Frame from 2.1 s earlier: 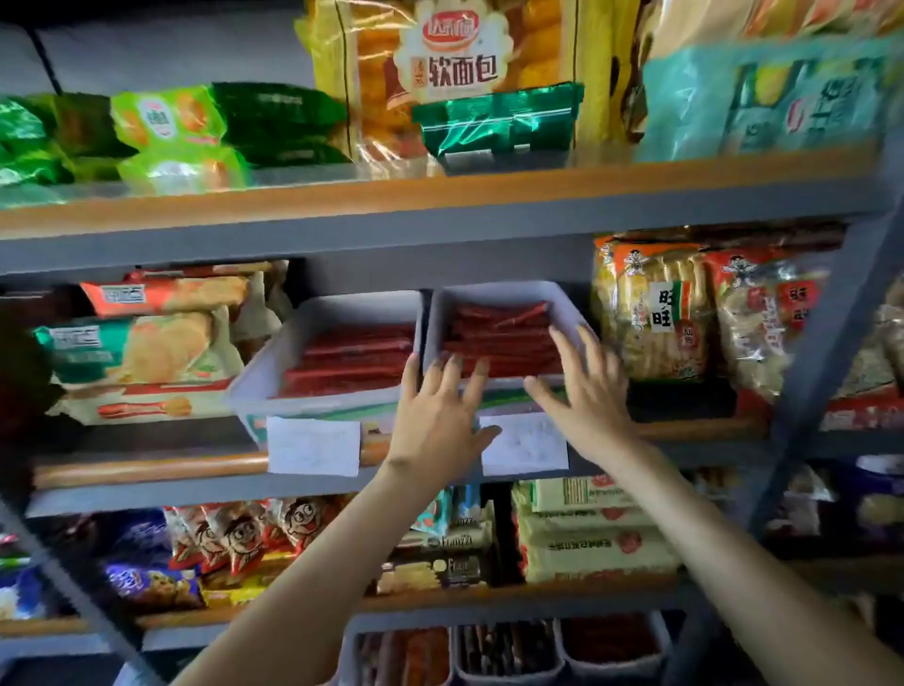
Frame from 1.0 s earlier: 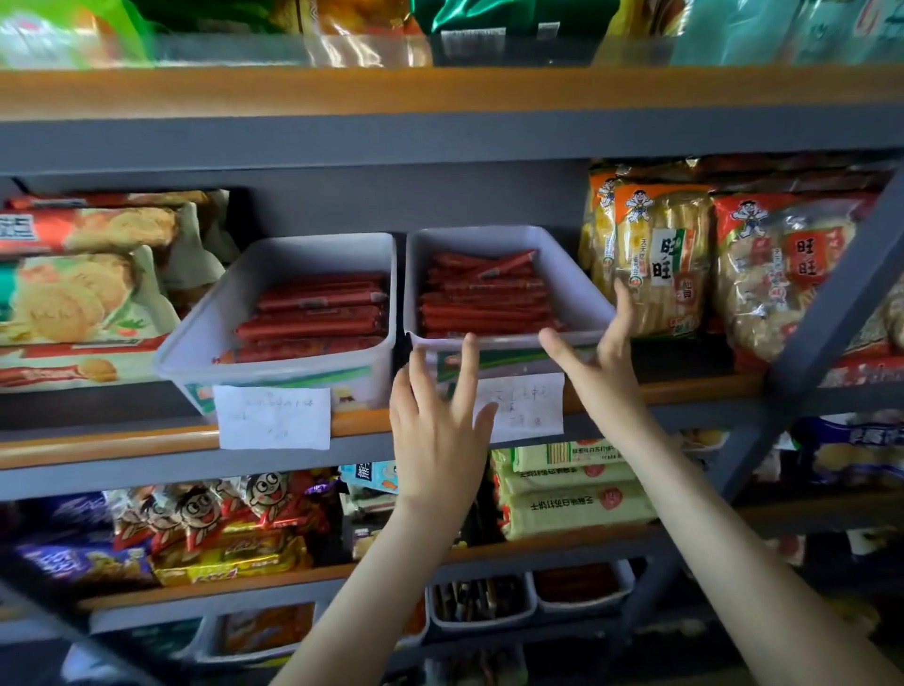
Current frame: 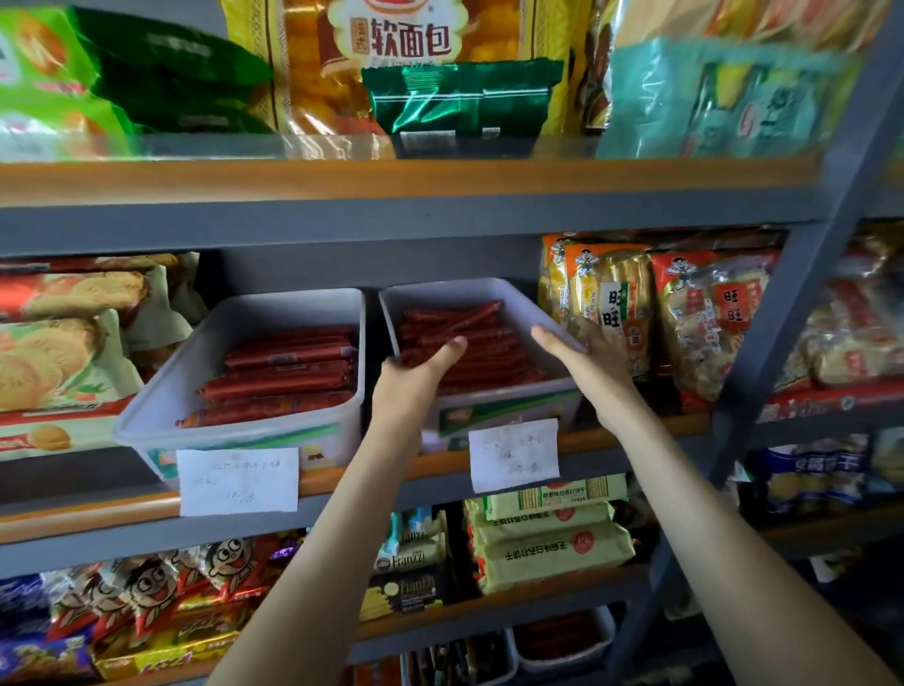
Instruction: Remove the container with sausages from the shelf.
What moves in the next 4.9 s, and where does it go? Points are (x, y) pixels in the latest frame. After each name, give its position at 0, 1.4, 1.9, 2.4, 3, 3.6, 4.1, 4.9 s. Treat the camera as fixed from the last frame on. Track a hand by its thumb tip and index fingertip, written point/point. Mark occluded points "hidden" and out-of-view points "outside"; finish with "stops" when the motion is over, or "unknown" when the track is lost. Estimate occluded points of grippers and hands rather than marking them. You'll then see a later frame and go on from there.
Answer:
white plastic container of thin sausages: (477, 354) (495, 358) (550, 456) outside outside outside outside outside
left hand: (472, 331)/(438, 346) (475, 339)/(458, 317) (540, 539)/(494, 416) outside outside outside outside outside

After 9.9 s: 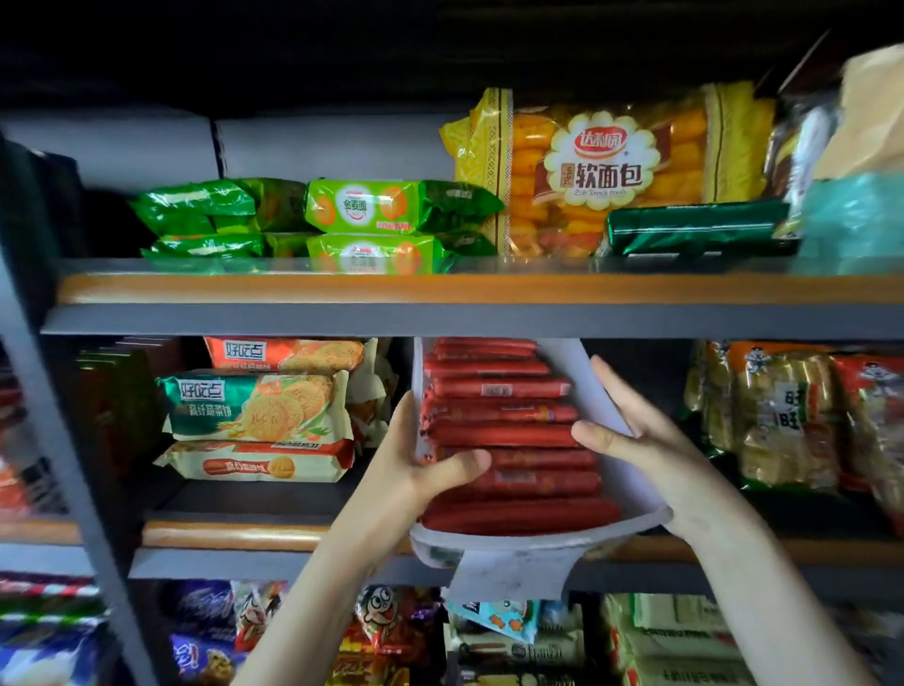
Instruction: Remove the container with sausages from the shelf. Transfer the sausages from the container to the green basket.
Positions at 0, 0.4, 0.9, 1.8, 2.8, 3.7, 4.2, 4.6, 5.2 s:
white plastic container of thick sausages: (523, 446) (573, 592) outside outside outside stops
left hand: (486, 466)/(462, 404) outside/(485, 555) outside outside outside outside outside outside outside
right hand: (576, 431)/(584, 346) (689, 635)/(648, 465) outside outside outside outside outside outside outside

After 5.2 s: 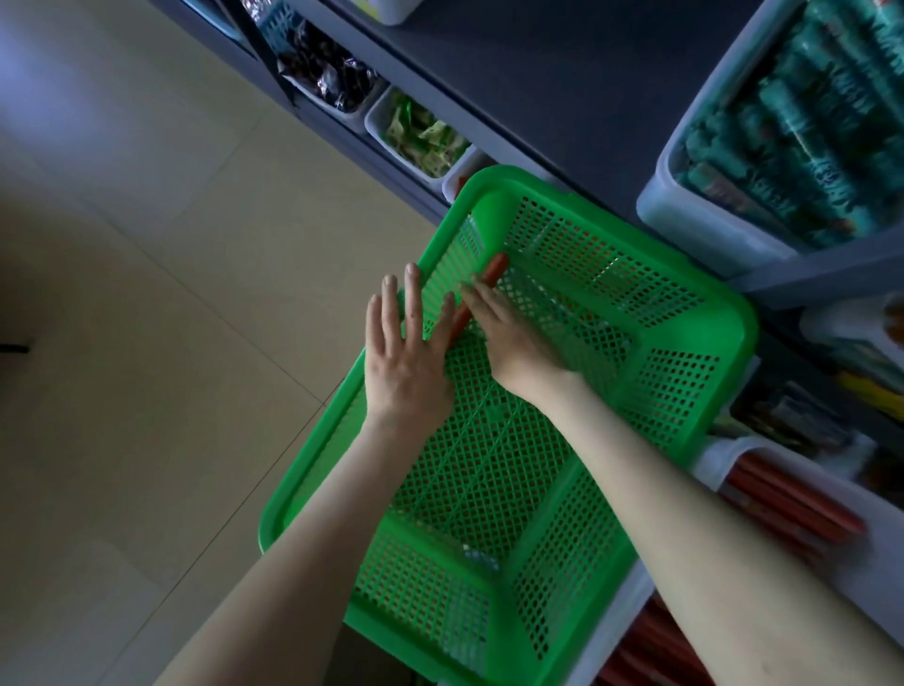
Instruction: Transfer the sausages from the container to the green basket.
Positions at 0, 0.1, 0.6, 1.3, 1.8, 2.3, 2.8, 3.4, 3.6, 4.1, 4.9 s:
red sausage: (473, 297) (482, 330) stops
pair of red sausages: hidden hidden hidden (725, 600) (632, 475) (559, 359) (513, 336) stops
red sausage: hidden hidden hidden hidden hidden hidden hidden (720, 563) (754, 579) (683, 566) (682, 619)
red sausage: hidden hidden hidden hidden hidden hidden hidden hidden hidden (716, 625) (711, 607)
left hand: (443, 379)/(450, 289) (456, 395)/(457, 309) (699, 596)/(683, 533) (732, 628)/(717, 574) (667, 499)/(682, 493) (519, 393)/(531, 341) (573, 422)/(569, 361) (684, 577)/(693, 503) (718, 609)/(723, 562) (695, 559)/(707, 572) (705, 631)/(704, 623)
right hand: (499, 338)/(464, 277) (526, 352)/(508, 286) (691, 629)/(728, 580) (742, 651)/(765, 629) (655, 499)/(649, 485) (555, 389)/(601, 332) (649, 453)/(656, 391) (700, 603)/(736, 547) (744, 608)/(755, 579) (720, 656)/(735, 620) (737, 639)/(744, 614)

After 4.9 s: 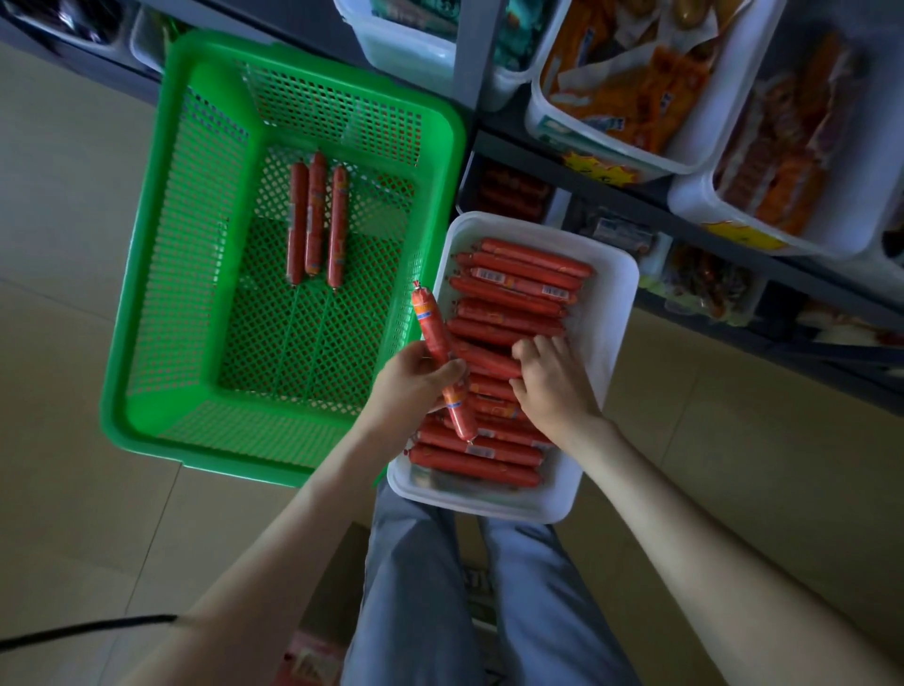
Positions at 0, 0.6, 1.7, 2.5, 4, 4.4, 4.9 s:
red sausage: (444, 362) (418, 346) (324, 220) (316, 218) (306, 218) stops
red sausage: (497, 364) (440, 336) (351, 228) (329, 211) stops
red sausage: hidden hidden (344, 286) (345, 243) (350, 227) stops
bunch of three red sausages: hidden hidden hidden hidden (503, 313) (485, 305) (292, 382)
left hand: (461, 364)/(459, 359) (442, 332)/(442, 333) (347, 221)/(312, 159) (316, 281)/(305, 235) (443, 319)/(412, 269) (382, 324)/(342, 282) (241, 417)/(216, 398)
right hand: (518, 379)/(519, 360) (501, 335)/(496, 341) (344, 248)/(370, 214) (332, 333)/(323, 241) (484, 333)/(496, 297) (446, 278)/(448, 294) (267, 389)/(267, 376)

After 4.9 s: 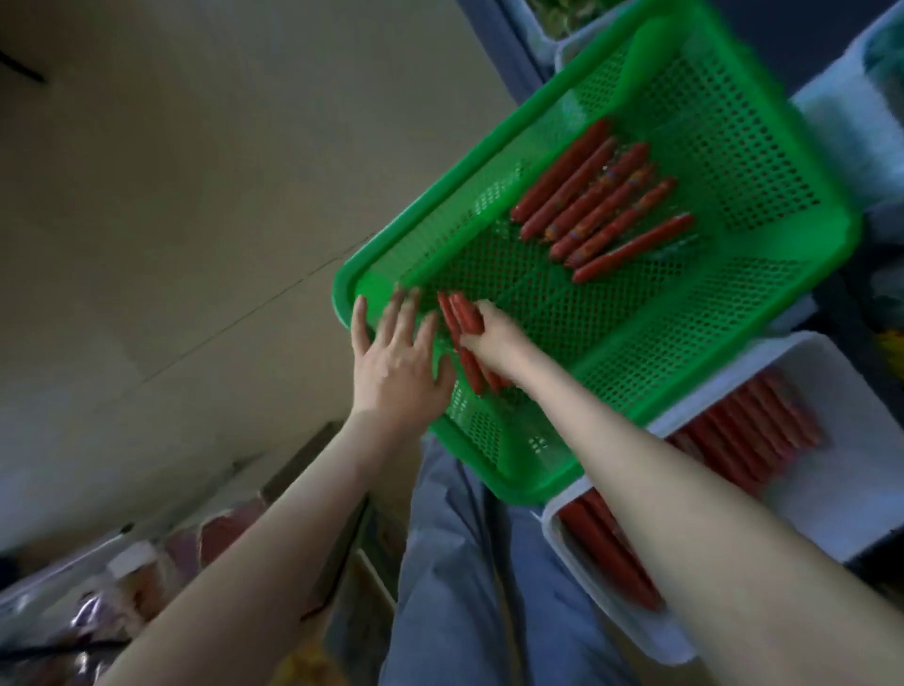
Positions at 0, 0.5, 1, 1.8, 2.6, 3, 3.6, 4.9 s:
bunch of four red sausages: hidden hidden hidden (762, 407) (803, 437) (716, 344) (500, 321) (510, 328)
left hand: (443, 354)/(423, 318) (447, 348)/(423, 307) (722, 420)/(735, 362) (701, 455)/(717, 388) (791, 439)/(766, 384) (672, 328)/(672, 316) (420, 319)/(407, 266) (449, 332)/(444, 272)
right hand: (457, 336)/(458, 323) (477, 346)/(496, 294) (744, 432)/(775, 408) (723, 426)/(798, 380) (758, 435)/(771, 415) (674, 341)/(667, 317) (489, 339)/(493, 316) (534, 353)/(532, 297)

